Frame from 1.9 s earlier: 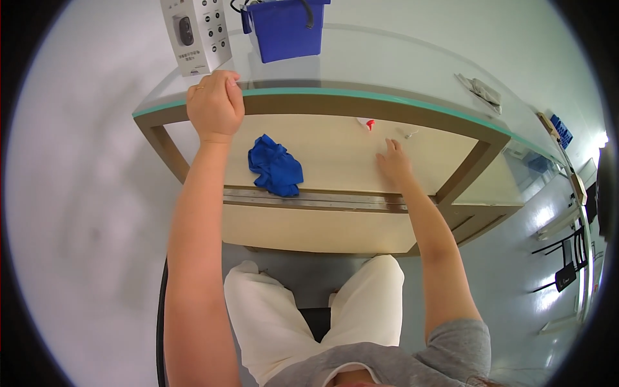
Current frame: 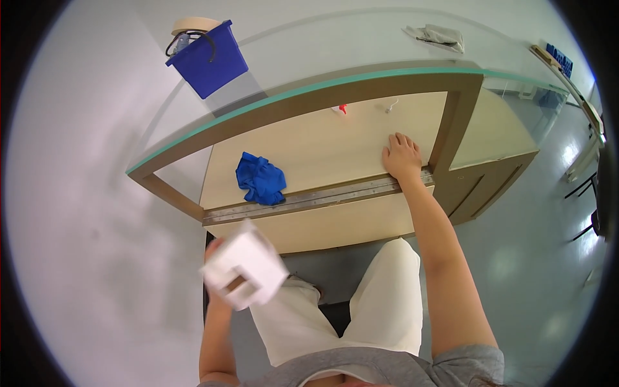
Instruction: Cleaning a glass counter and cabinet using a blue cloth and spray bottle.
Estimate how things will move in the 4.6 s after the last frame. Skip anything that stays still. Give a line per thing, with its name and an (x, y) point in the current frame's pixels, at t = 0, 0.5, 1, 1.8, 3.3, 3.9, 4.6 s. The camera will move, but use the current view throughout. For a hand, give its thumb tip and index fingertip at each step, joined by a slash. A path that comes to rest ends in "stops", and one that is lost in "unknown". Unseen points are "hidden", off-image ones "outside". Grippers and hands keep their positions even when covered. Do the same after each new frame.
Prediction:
white product box: (244, 266) (333, 156) (233, 108) (236, 133) stops
blue cloth: (260, 180) (260, 180) (260, 180) (260, 180) (227, 188) (225, 187) (330, 193)
left hand: (225, 258)/(225, 240) (325, 166)/(299, 154) (245, 124)/(234, 117) (258, 149)/(241, 139) (228, 180)/(218, 175) (226, 178)/(215, 175) (348, 188)/(340, 179)

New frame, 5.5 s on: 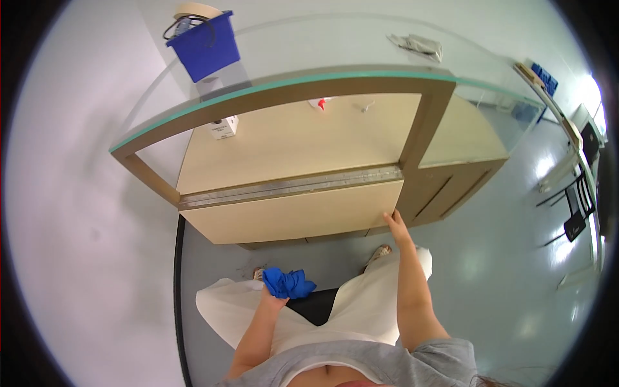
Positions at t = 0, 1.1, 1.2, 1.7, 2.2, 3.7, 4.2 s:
blue cloth: (287, 283) (272, 298) (264, 298) (238, 203) (253, 160) (177, 118) (175, 120)
brown hinged cabinet door: (295, 215) (299, 224) (291, 223) (274, 170) (273, 151) (263, 153) (263, 153)
grey plastic packet: (419, 45) (419, 45) (419, 45) (419, 45) (419, 45) outside outside
left hand: (270, 272)/(278, 273) (257, 280)/(265, 274) (251, 278)/(260, 273) (216, 170)/(230, 172) (242, 129)/(233, 127) (203, 59)/(193, 70) (203, 60)/(193, 72)
right hand: (388, 209)/(389, 207) (432, 229)/(421, 229) (450, 224)/(431, 220) (453, 205)/(442, 191) (456, 208)/(446, 194) outside outside

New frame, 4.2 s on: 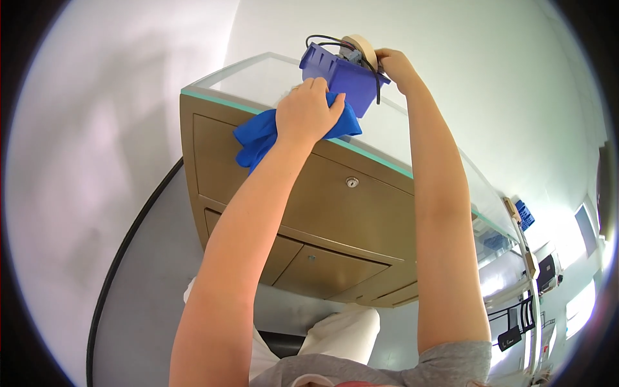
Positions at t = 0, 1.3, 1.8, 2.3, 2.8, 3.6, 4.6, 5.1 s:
blue cloth: (280, 126) (308, 120) (253, 129) (246, 155) (211, 171) (210, 183) (219, 186) (215, 199)
left hand: (340, 97)/(321, 97) (327, 107)/(318, 98) (256, 137)/(241, 128) (247, 157)/(227, 152) (209, 166)/(190, 159) (205, 174)/(201, 151) (214, 160)/(205, 151) (209, 164)/(198, 158)
right hand: (379, 62)/(370, 58) (421, 156)/(424, 153) (422, 156)/(423, 153) (420, 157)/(422, 148) (413, 149)/(420, 145) stops

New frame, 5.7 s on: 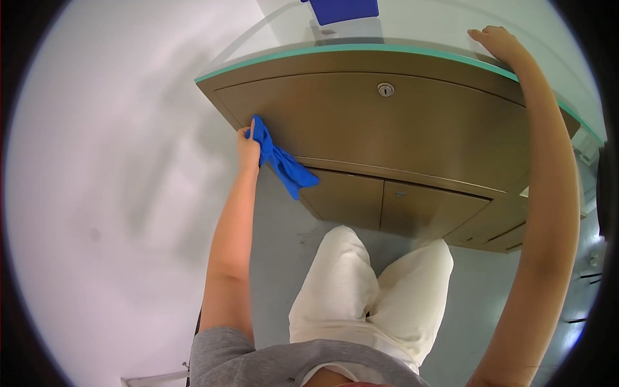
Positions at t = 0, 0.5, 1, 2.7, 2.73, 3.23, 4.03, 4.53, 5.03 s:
blue cloth: (276, 155) (272, 144) (273, 150) (268, 153) (267, 151) (253, 108) (294, 91) (236, 120) (262, 94)
left hand: (257, 121)/(256, 130) (253, 113)/(245, 123) (251, 116)/(251, 129) (246, 116)/(246, 129) (242, 114)/(241, 127) (269, 91)/(250, 90) (302, 70)/(282, 65) (216, 107)/(217, 116) (260, 77)/(240, 80)

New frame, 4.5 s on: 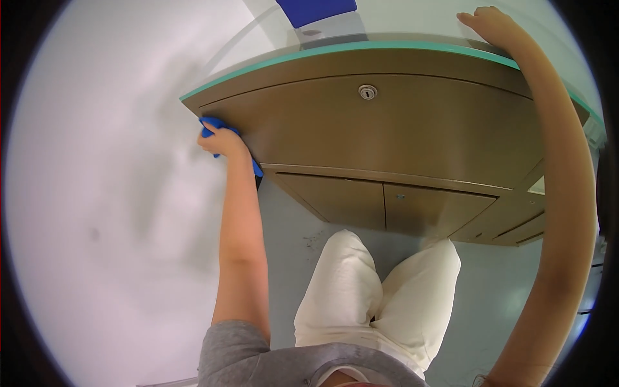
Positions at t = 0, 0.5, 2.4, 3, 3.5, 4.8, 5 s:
blue cloth: (226, 134) (246, 107) (270, 134) (316, 117) (293, 143) (280, 75) (312, 92)
left hand: (204, 122)/(207, 131) (241, 89)/(223, 94) (274, 118)/(254, 119) (356, 110)/(336, 98) (329, 132)/(311, 122) (317, 44)/(274, 39) (356, 75)/(323, 64)
right hand: (463, 17)/(479, 24) (464, 19)/(482, 25) (459, 17)/(480, 24) (464, 17)/(484, 25) (504, 18)/(515, 22) (460, 18)/(479, 25) (468, 18)/(488, 27)

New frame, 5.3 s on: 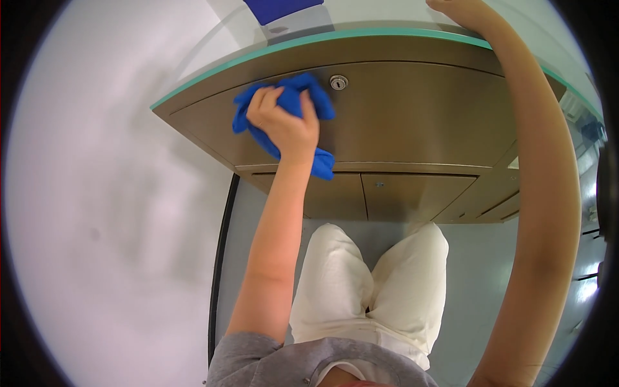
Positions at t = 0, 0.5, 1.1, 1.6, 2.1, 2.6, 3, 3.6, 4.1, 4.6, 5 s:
blue cloth: (287, 108) (293, 127) (209, 120) (232, 161) (219, 140) (319, 130) (397, 137) (494, 137) (430, 96) (450, 154) (427, 115)
left hand: (307, 94)/(283, 87) (320, 111)/(289, 104) (209, 98)/(189, 109) (218, 151)/(217, 160) (217, 115)/(204, 124) (380, 127)/(367, 107) (409, 120)/(396, 97) (375, 24)/outside outside outside/(330, 3) outside/(324, 3)
right hand: (435, 4)/(458, 13) (435, 5)/(457, 13) (437, 3)/(453, 9) (437, 1)/(454, 8) (440, 1)/(455, 8) (432, 5)/(447, 7) outside (517, 112)/(532, 77) (393, 96)/(376, 73) (431, 158)/(422, 146) (391, 117)/(378, 105)

